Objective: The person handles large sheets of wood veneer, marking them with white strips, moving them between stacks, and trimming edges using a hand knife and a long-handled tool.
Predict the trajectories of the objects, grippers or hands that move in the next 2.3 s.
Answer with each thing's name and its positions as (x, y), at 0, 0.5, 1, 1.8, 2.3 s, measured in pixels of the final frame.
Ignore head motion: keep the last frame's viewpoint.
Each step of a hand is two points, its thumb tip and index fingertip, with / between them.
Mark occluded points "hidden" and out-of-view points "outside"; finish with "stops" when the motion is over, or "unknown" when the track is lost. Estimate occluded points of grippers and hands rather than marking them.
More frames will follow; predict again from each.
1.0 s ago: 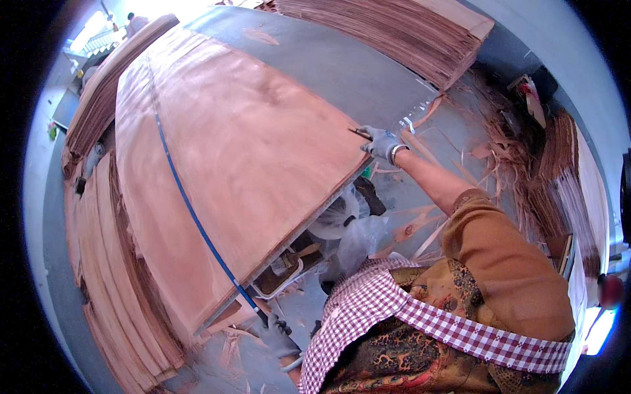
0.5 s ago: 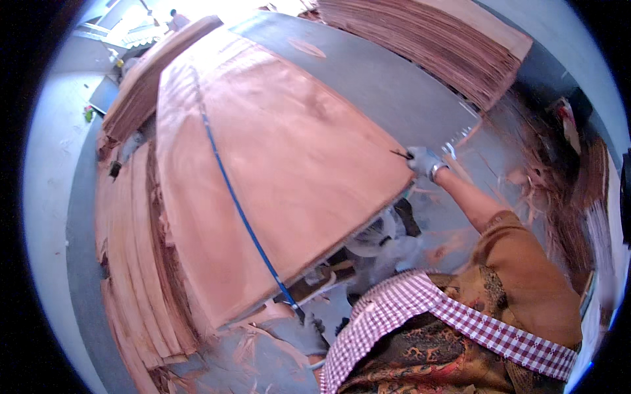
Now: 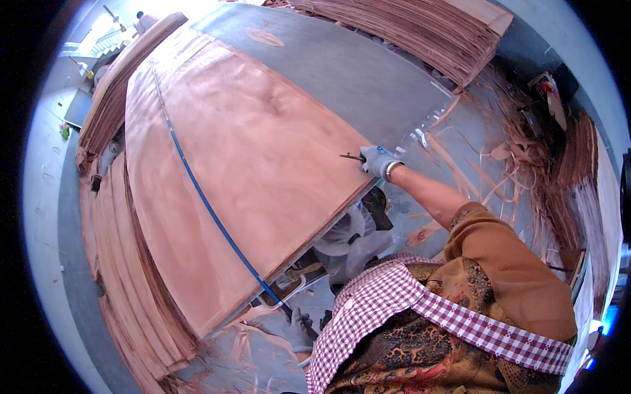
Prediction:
long blue-handled tool: (206, 204) (206, 201) (192, 185) (194, 188) (264, 281)
small dark hand knife: (353, 157) (353, 157) (344, 154) (321, 146) (159, 266)
large wood veneer sheet: (237, 163) (236, 162) (234, 129) (210, 154) (183, 164)
left hand: (295, 309)/(297, 310) (295, 305)/(296, 304) (290, 278)/(289, 277) (301, 310)/(298, 310) (300, 308)/(294, 305)
right hand: (362, 167)/(366, 159) (366, 160)/(367, 157) (359, 156)/(359, 152) (327, 163)/(335, 164) (179, 273)/(183, 270)

